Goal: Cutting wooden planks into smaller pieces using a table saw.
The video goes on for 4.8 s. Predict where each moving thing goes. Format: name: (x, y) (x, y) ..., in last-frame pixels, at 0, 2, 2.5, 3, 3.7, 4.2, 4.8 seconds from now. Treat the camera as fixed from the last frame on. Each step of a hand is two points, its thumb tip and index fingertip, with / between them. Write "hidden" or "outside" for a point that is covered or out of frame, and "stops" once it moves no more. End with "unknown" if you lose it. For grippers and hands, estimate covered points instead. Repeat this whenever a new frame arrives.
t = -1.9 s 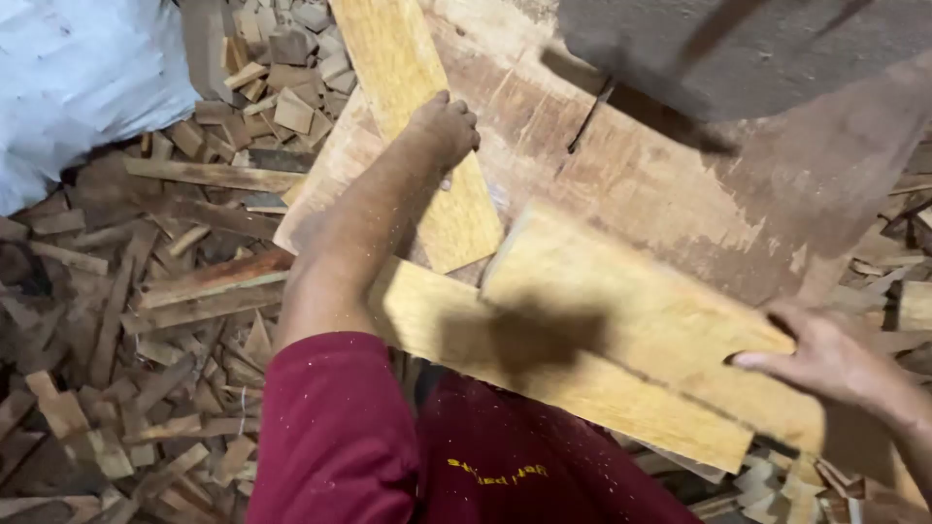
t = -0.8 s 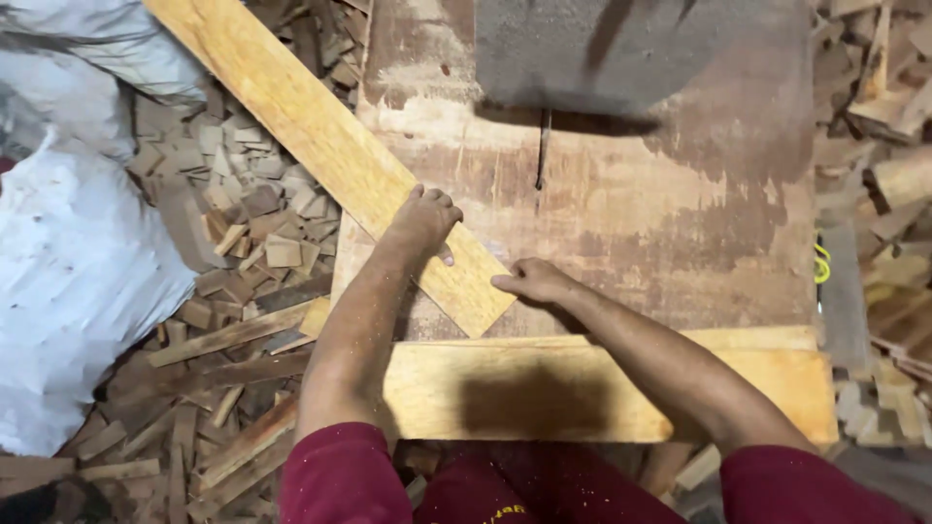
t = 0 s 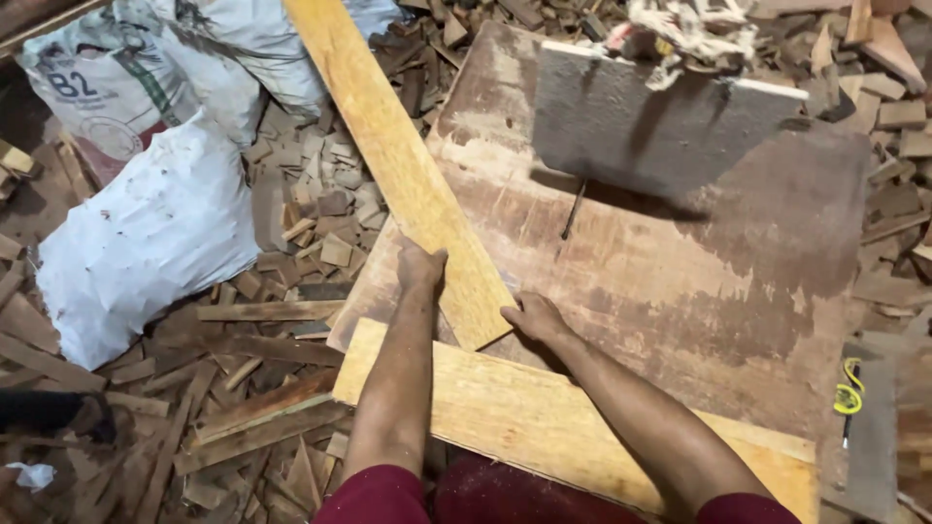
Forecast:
long yellow wooden planks: (390, 157) (543, 306) (569, 309) (569, 289) (539, 253) (537, 243) (555, 258)
left hand: (447, 252)/(401, 240) (554, 334)/(524, 313) (570, 350)/(539, 327) (484, 303)/(473, 271) (448, 266)/(478, 199) (452, 263)/(478, 202) (477, 239)/(468, 210)

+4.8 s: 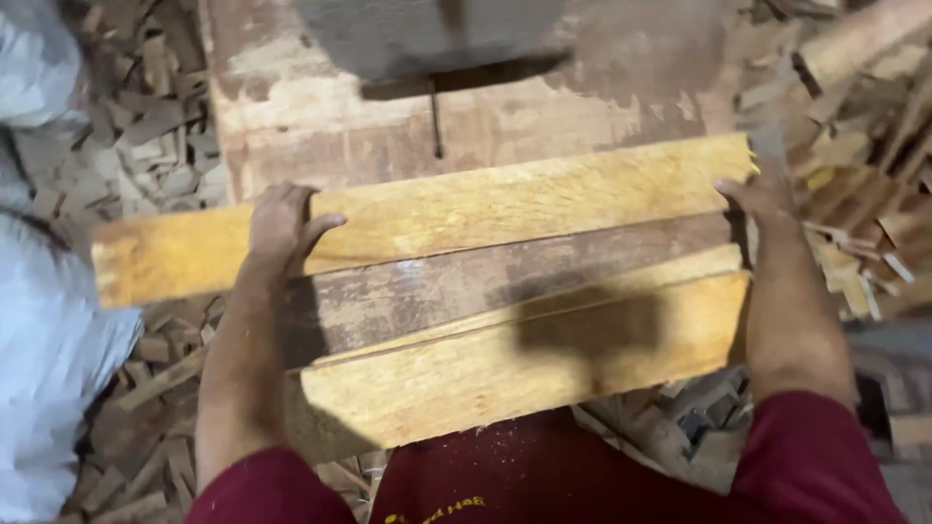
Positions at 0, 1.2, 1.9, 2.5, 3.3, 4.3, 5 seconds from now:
long yellow wooden planks: (434, 215) (349, 263) (337, 261) (327, 259) (356, 247) (299, 264) (289, 272)
shorter yellow wooden plank: (524, 364) (577, 221) (582, 203) (566, 199) (569, 201) (562, 197) (558, 190)
left hand: (344, 220)/(315, 190) (532, 288)/(518, 196) (525, 264)/(521, 181) (573, 212)/(543, 162) (596, 193)/(577, 157) (525, 179)/(504, 177) (512, 182)/(490, 165)
right hand: (716, 186)/(747, 160) (762, 184)/(770, 168) (720, 189)/(733, 167) (724, 186)/(730, 177) (737, 188)/(737, 175) (722, 205)/(743, 170) (723, 170)/(715, 164)

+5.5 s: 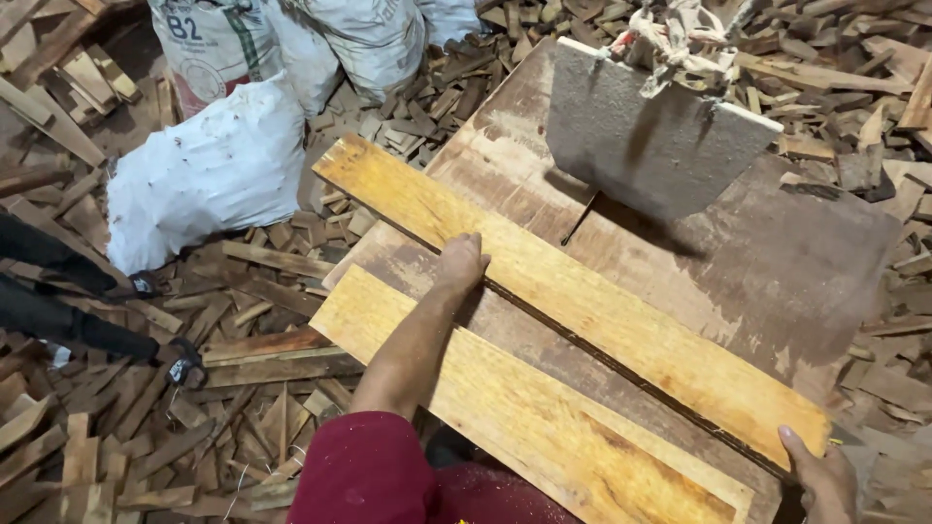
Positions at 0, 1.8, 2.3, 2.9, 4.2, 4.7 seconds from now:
long yellow wooden planks: (430, 213) (453, 234) (484, 252) (509, 263) (519, 235) (523, 229)
shorter yellow wooden plank: (641, 332) (627, 325) (697, 376) (697, 380) (700, 340) (700, 326)
left hand: (490, 260)/(476, 244) (361, 195)/(345, 190) (421, 231)/(420, 189) (476, 289)/(504, 239) (489, 266)/(517, 214) (495, 257)/(523, 206)
right hand: (784, 429)/(796, 433) (699, 254)/(727, 250) (602, 390)/(651, 338) (609, 377)/(640, 321) (618, 349)/(651, 291) (624, 341)/(656, 282)

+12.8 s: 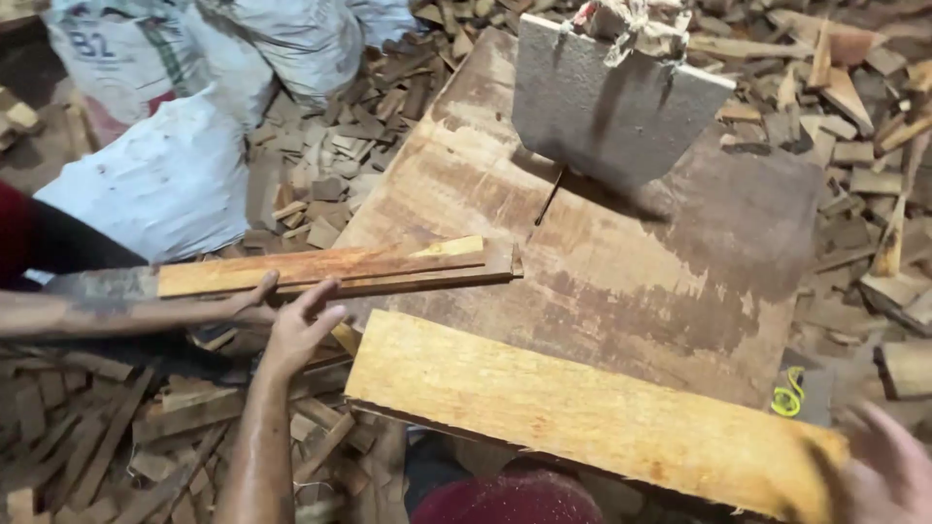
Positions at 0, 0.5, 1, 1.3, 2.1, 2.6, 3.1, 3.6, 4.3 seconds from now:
bundle of narrow reddish planks: (284, 274) (294, 266) (290, 246) (319, 231) (333, 193) (364, 178) (369, 175) (377, 163) (391, 145)
left hand: (341, 307)/(337, 282) (356, 298)/(362, 241) (363, 278)/(375, 234) (373, 270)/(393, 211) (306, 177)/(327, 188) (320, 151)/(339, 165) (324, 146)/(343, 160) (329, 135)/(343, 150) (340, 117)/(357, 133)

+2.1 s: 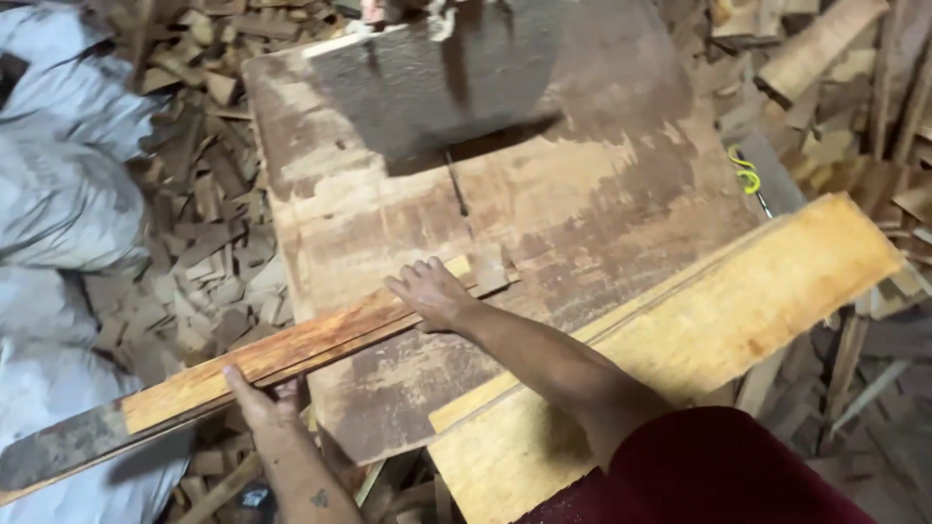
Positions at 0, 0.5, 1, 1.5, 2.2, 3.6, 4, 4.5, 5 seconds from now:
bundle of narrow reddish planks: (269, 360) (282, 317) (283, 309) (278, 290) (273, 261) (279, 250) (283, 235) (270, 210) (285, 351)
left hand: (224, 367)/(250, 351) (210, 329)/(238, 318) (208, 320)/(237, 310) (201, 306)/(226, 300) (193, 279)/(222, 273) (197, 266)/(220, 261) (197, 254)/(218, 252) (190, 233)/(218, 230) (231, 365)/(240, 364)
right hand: (421, 333)/(390, 280) (412, 308)/(382, 247) (408, 297)/(377, 237) (397, 275)/(363, 219) (392, 250)/(360, 199) (391, 246)/(359, 187) (393, 233)/(359, 176) (382, 208)/(347, 149) (423, 304)/(390, 266)

